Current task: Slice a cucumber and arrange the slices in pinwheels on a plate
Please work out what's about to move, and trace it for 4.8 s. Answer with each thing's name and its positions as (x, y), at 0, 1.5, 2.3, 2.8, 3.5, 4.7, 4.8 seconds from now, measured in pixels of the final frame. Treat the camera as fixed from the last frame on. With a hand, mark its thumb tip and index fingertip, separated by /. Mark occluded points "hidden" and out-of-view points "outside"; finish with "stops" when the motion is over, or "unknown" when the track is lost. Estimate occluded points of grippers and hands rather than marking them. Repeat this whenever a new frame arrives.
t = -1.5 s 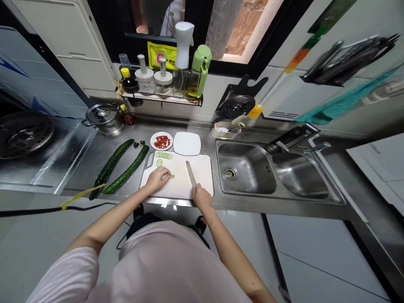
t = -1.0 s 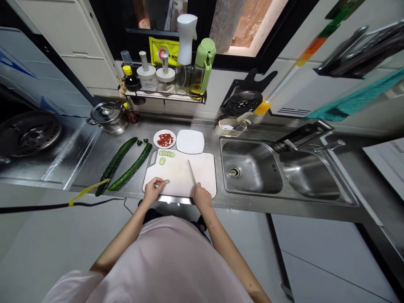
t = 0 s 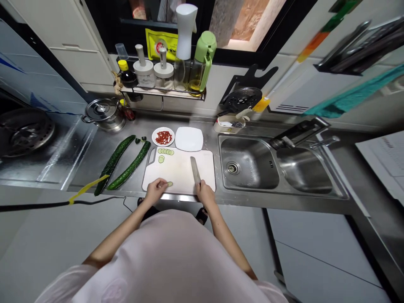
kitchen knife: (196, 172) (184, 181) stops
cucumber slice: (170, 183) (174, 169) stops
left hand: (168, 185)/(167, 184) (171, 166)/(172, 165) stops
right hand: (198, 184)/(200, 185) (189, 192)/(192, 192) (192, 195)/(192, 193) (190, 191)/(190, 189) stops

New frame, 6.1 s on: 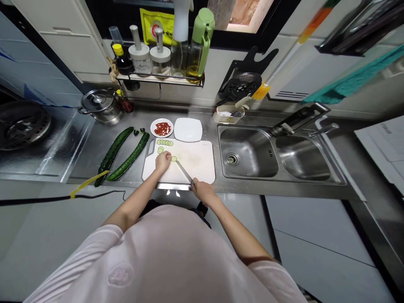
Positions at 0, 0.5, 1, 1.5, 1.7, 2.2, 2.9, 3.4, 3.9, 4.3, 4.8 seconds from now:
kitchen knife: (184, 172) (195, 166) (194, 164) (193, 163) (193, 163) (193, 162) (193, 162) (192, 162) (192, 162) (192, 162) (188, 165)
cucumber slice: (174, 158) (174, 158) (174, 158) (168, 155) (163, 154) (159, 153) stops
cucumber slice: (171, 143) (171, 143) (171, 143) (171, 143) (171, 143) (171, 143) (171, 143) (171, 143) (173, 145) (176, 157) (176, 157)
left hand: (170, 157)/(171, 156) (172, 160)/(173, 156) (172, 159)/(173, 157) (166, 156)/(167, 156) (160, 154)/(161, 154) (157, 154)/(157, 154) (165, 148)/(166, 145) (169, 145)/(171, 144) (170, 145)/(172, 143) (174, 157)/(175, 154) (173, 156)/(173, 154)
right hand: (193, 186)/(195, 185) (198, 178)/(201, 179) (197, 176)/(199, 177) (196, 175)/(199, 176) (196, 175)/(198, 176) (197, 175)/(199, 176) (197, 174)/(198, 175) (196, 175)/(197, 174) (196, 175)/(197, 174) (196, 175)/(197, 174) (193, 177)/(195, 177)

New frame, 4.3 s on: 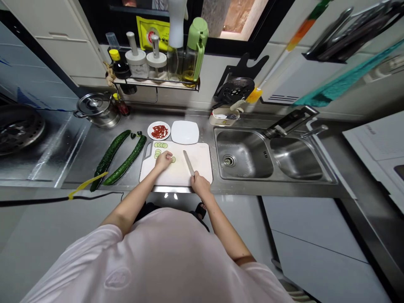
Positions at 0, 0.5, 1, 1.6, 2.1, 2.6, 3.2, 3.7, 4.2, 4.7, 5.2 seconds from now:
kitchen knife: (189, 164) (185, 167) (181, 172) stops
right hand: (193, 177)/(194, 176) (191, 179)/(193, 179) (188, 183)/(189, 183) (188, 183)/(190, 183) (189, 184)/(190, 184) (189, 183)/(189, 183) stops

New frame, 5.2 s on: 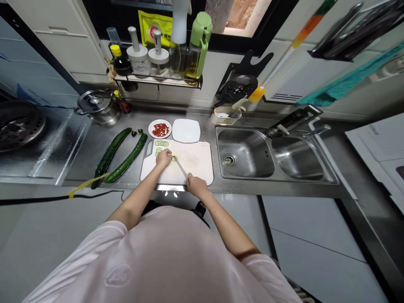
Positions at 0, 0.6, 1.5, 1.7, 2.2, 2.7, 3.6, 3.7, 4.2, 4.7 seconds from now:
kitchen knife: (182, 169) (184, 171) (183, 170) (182, 169) (184, 172) (189, 167) (192, 163) stops
right hand: (189, 181)/(189, 179) (191, 185)/(192, 184) (189, 181)/(189, 180) (189, 182)/(190, 181) (191, 186)/(192, 186) (195, 181)/(199, 181) (198, 177)/(199, 177) stops

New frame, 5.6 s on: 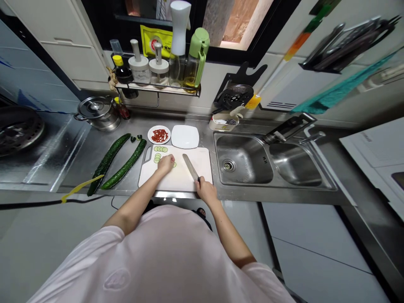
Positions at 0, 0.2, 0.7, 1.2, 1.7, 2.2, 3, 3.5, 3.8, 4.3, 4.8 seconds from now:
kitchen knife: (191, 167) (191, 167) (191, 167) (190, 167) (190, 167) (189, 167) (189, 168) (184, 175) stops
cucumber slice: (174, 164) (171, 164) (157, 162) (158, 162) hidden hidden (156, 162) hidden hidden hidden hidden
cucumber slice: (165, 150) (165, 150) (165, 150) (165, 150) (165, 150) (165, 149) (173, 162) stops
left hand: (172, 163)/(174, 161) (170, 164)/(170, 161) (156, 162)/(154, 160) (155, 163)/(155, 163) (162, 154)/(161, 151) (164, 151)/(165, 147) (170, 162)/(172, 160) stops
right hand: (197, 181)/(200, 181) (197, 181)/(200, 181) (196, 181)/(199, 181) (195, 182)/(198, 182) (195, 181)/(198, 182) (194, 181)/(197, 182) (194, 181)/(197, 181) (190, 187)/(193, 187) stops

